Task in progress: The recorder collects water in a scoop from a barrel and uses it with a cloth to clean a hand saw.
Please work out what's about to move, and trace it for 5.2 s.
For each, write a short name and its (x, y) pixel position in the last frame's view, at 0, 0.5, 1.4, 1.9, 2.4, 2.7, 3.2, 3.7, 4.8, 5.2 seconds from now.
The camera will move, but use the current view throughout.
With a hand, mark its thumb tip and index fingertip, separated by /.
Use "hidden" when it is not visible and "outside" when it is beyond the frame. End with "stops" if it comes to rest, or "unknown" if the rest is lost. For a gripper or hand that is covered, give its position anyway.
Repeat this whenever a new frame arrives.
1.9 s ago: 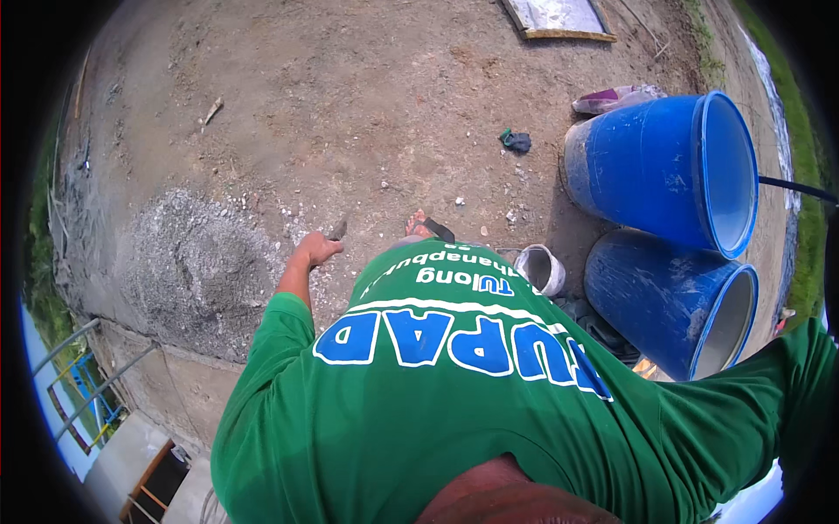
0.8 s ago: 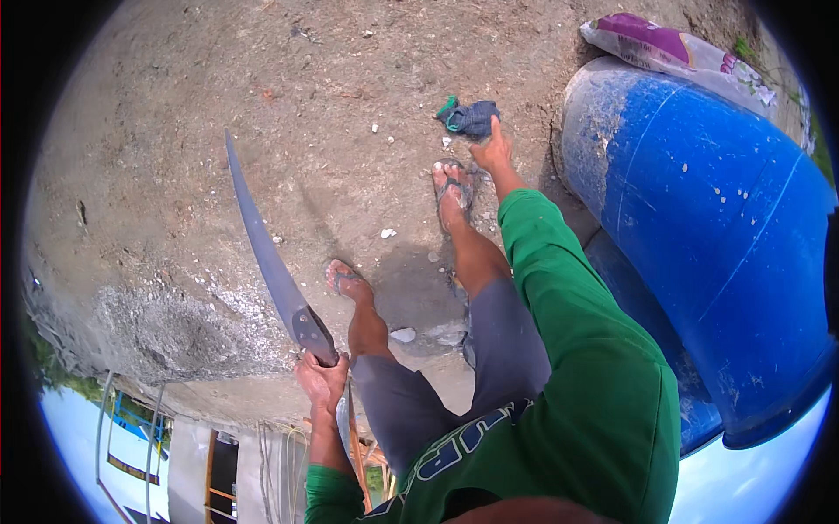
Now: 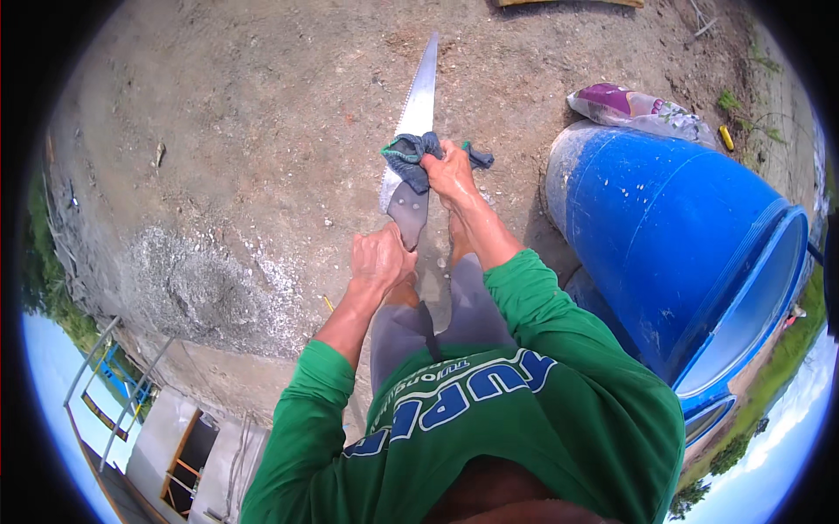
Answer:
hand saw with brown handle: (417, 128) (284, 290) (152, 349) (124, 345) (118, 344) (130, 397) (119, 385) (121, 385) (158, 421) (188, 412)
dark gray cloth with green trim: (412, 155) outside (230, 372) (142, 336) (161, 339) (77, 252) (84, 314) (171, 364) (194, 399) (200, 390)
left hand: (406, 252)/(394, 241) (297, 382)/(291, 373) (184, 395)/(204, 367) (152, 383)/(182, 361) (148, 382)/(161, 367) (170, 429)/(188, 415) (182, 421)/(191, 418) (173, 411)/(185, 407) (218, 452)/(223, 441) (234, 453)/(223, 435)
right hand: (429, 152)/(433, 144) (506, 6)/(523, 5) (232, 388)/(201, 385) (162, 363)/(134, 358) (171, 358)/(140, 357) (86, 280)/(57, 270) (107, 353)/(74, 340) (196, 399)/(171, 385) (187, 419)/(158, 419) (180, 410)/(164, 404)

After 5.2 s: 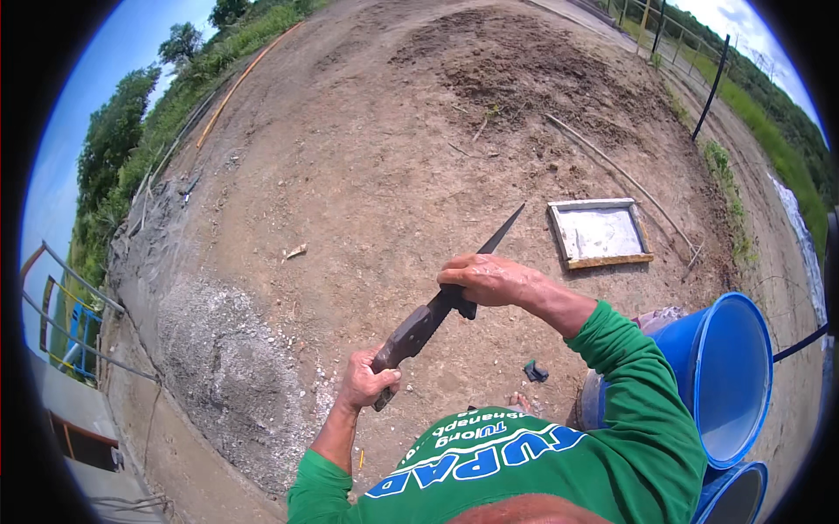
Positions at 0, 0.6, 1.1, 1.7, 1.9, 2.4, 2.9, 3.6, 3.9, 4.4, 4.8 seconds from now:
hand saw with brown handle: (443, 301) (413, 340) (326, 273) (425, 214) (424, 214) (410, 204) (402, 184) (448, 239) (423, 241) (430, 222) (414, 210)
dark gray cloth with green trim: (460, 300) (501, 273) (517, 272) (439, 255) (438, 245) (433, 265) (435, 283) (391, 285) (446, 227) (414, 273) (407, 264)
left hand: (394, 377)/(399, 360) (358, 406)/(365, 370) (317, 371)/(307, 329) (427, 302)/(436, 272) (427, 299)/(435, 270) (427, 293)/(426, 279) (393, 289)/(394, 278) (375, 299)/(380, 300) (372, 306)/(378, 305) (390, 300)/(393, 295) (387, 294)/(389, 283)
right hand: (469, 284)/(450, 279) (504, 266)/(498, 262) (528, 274)/(519, 261) (445, 233)/(436, 233) (444, 226)/(435, 228) (436, 242)/(428, 246) (438, 258)/(435, 251) (400, 288)/(388, 272) (443, 232)/(441, 212) (423, 287)/(411, 274) (417, 280)/(404, 269)

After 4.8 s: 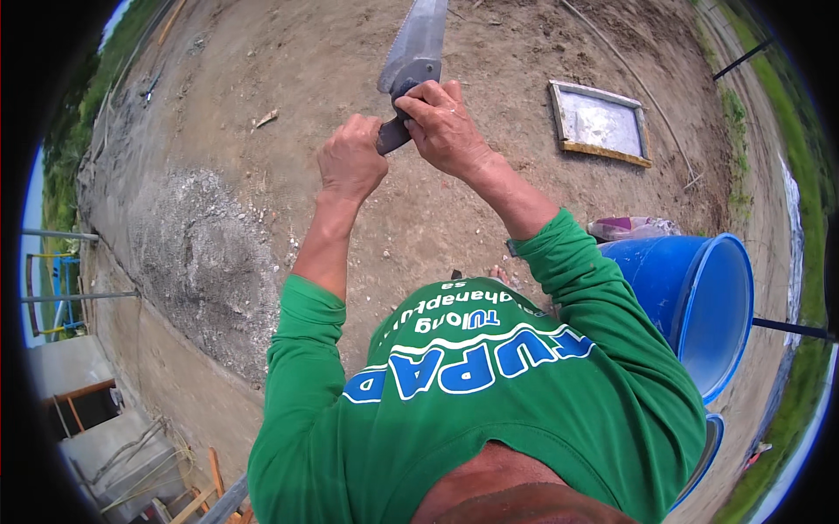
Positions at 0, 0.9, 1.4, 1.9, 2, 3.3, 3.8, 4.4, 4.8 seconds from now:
hand saw with brown handle: (417, 47) (347, 32) (383, 62) (312, 68) (309, 73) (241, 134) (256, 134) (249, 166) (289, 153)
dark gray cloth with green trim: (404, 105) (395, 108) (404, 131) (388, 153) (393, 145) (417, 156) (319, 194) (411, 149) (351, 195)
left hand: (374, 143)/(378, 130) (391, 129)/(374, 109) (407, 160)/(398, 136) (359, 102)/(347, 124) (348, 101)/(349, 123) (303, 157)/(282, 139) (296, 120)/(321, 151) (261, 150)/(298, 157) (281, 163)/(339, 124)
right hand: (415, 126)/(401, 110) (410, 89)/(421, 75) (396, 121)/(382, 129) (389, 165)/(402, 134) (393, 161)/(403, 131) (411, 136)/(395, 137) (352, 181)/(344, 147) (428, 127)/(417, 119) (351, 158)/(353, 140)

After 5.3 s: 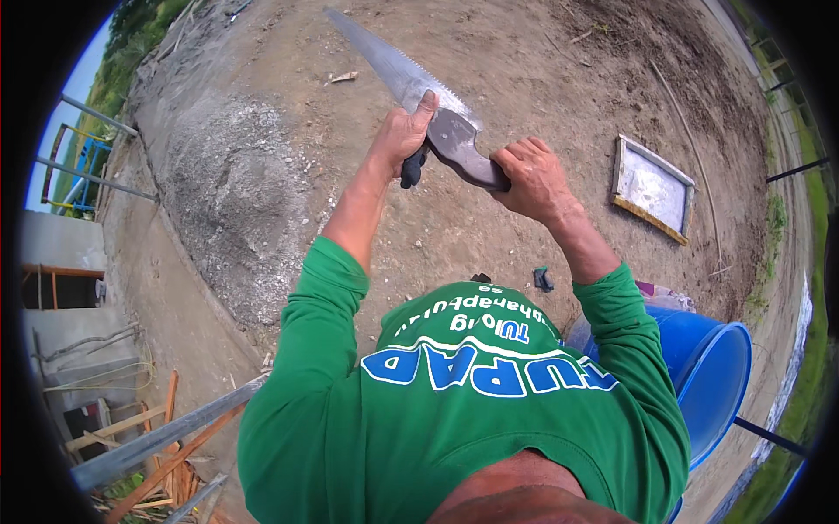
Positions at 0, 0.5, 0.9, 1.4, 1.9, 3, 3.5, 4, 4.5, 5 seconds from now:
hand saw with brown handle: (417, 89) (439, 79) (425, 103) (416, 77) (428, 130) (643, 200) (467, 166) (315, 397) (403, 429) (316, 386)
dark gray cloth with green trim: (413, 166) (440, 107) (401, 74) (440, 92) (250, 45) (617, 245) hidden hidden hidden hidden
left hand: (429, 92)/(425, 135) (435, 95)/(434, 99) (426, 81)/(409, 73) (436, 107)/(432, 89) (227, 46)/(230, 47) (533, 241)/(523, 248) (515, 225)/(514, 222) (346, 408)/(339, 412) (420, 426)/(425, 427) (350, 400)/(355, 404)
right hand: (498, 178)/(504, 157) (481, 189)/(484, 169) (492, 197)/(488, 179) (507, 196)/(499, 180) (514, 238)/(512, 221) (640, 267)/(647, 257) (525, 247)/(517, 222) (505, 263)/(501, 252) (372, 244)/(361, 235) (348, 229)/(342, 225)

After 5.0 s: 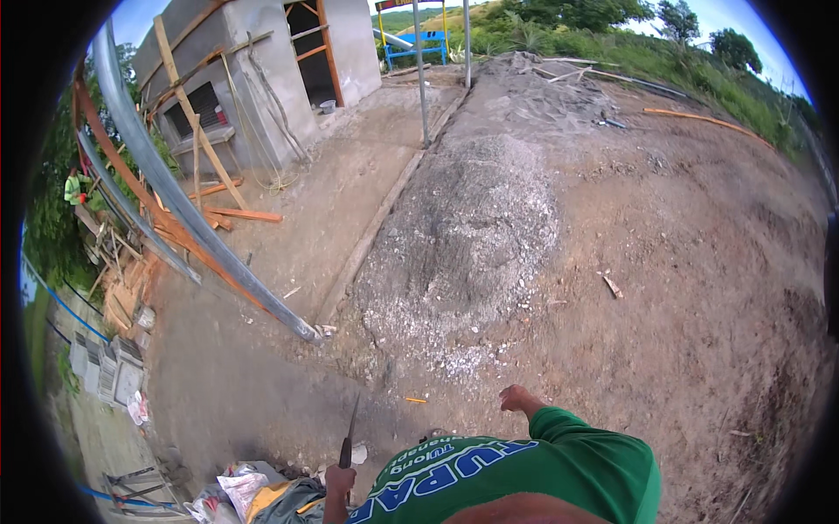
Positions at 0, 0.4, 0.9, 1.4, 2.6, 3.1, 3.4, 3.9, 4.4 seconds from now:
hand saw with brown handle: (349, 436) (351, 431) (373, 427) (403, 455) (553, 190) (544, 171) (547, 150) (532, 99) (529, 96)
left hand: (352, 473)/(349, 476) (345, 467)/(340, 470) (360, 461)/(354, 461) (387, 478)/(383, 483) (551, 196)/(543, 198) (545, 173)/(537, 176) (549, 150)/(543, 153) (536, 101)/(531, 104) (535, 95)/(529, 97)
right hand: (502, 410)/(501, 399) (519, 435)/(519, 430) (531, 454)/(529, 451) (571, 443)/(567, 438) (640, 312)/(639, 312) (629, 164)/(627, 165) (605, 129)/(603, 130) (599, 138)/(597, 140) (572, 109)/(571, 110)

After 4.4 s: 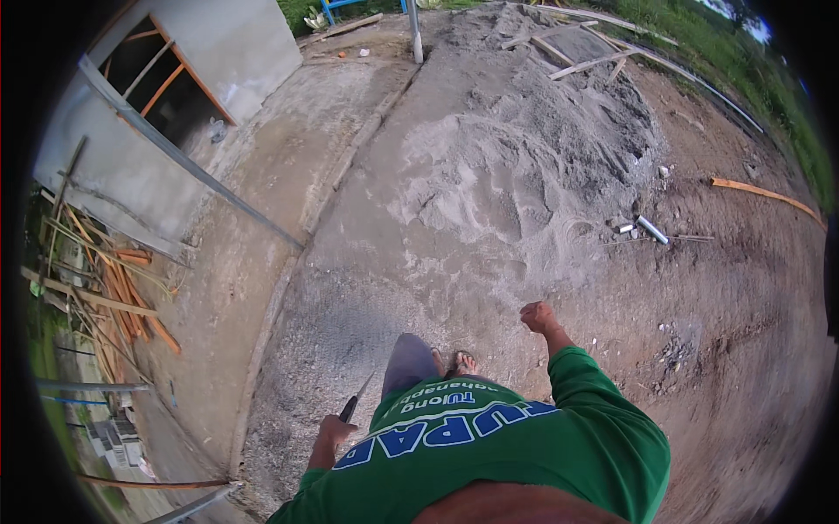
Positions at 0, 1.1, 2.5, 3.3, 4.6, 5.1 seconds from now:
hand saw with brown handle: (354, 400) (285, 205) (272, 114) (287, 71) (307, 28) (316, 12)
left hand: (356, 432)/(342, 435) (276, 223)/(273, 225) (270, 114)/(265, 118) (281, 74)/(279, 75) (305, 27)/(303, 29) (311, 12)/(309, 14)
right hand: (519, 322)/(516, 320) (418, 172)/(416, 174) (330, 87)/(331, 88) (342, 59)/(343, 61) (358, 12)/(358, 13) (349, 2)/(349, 4)

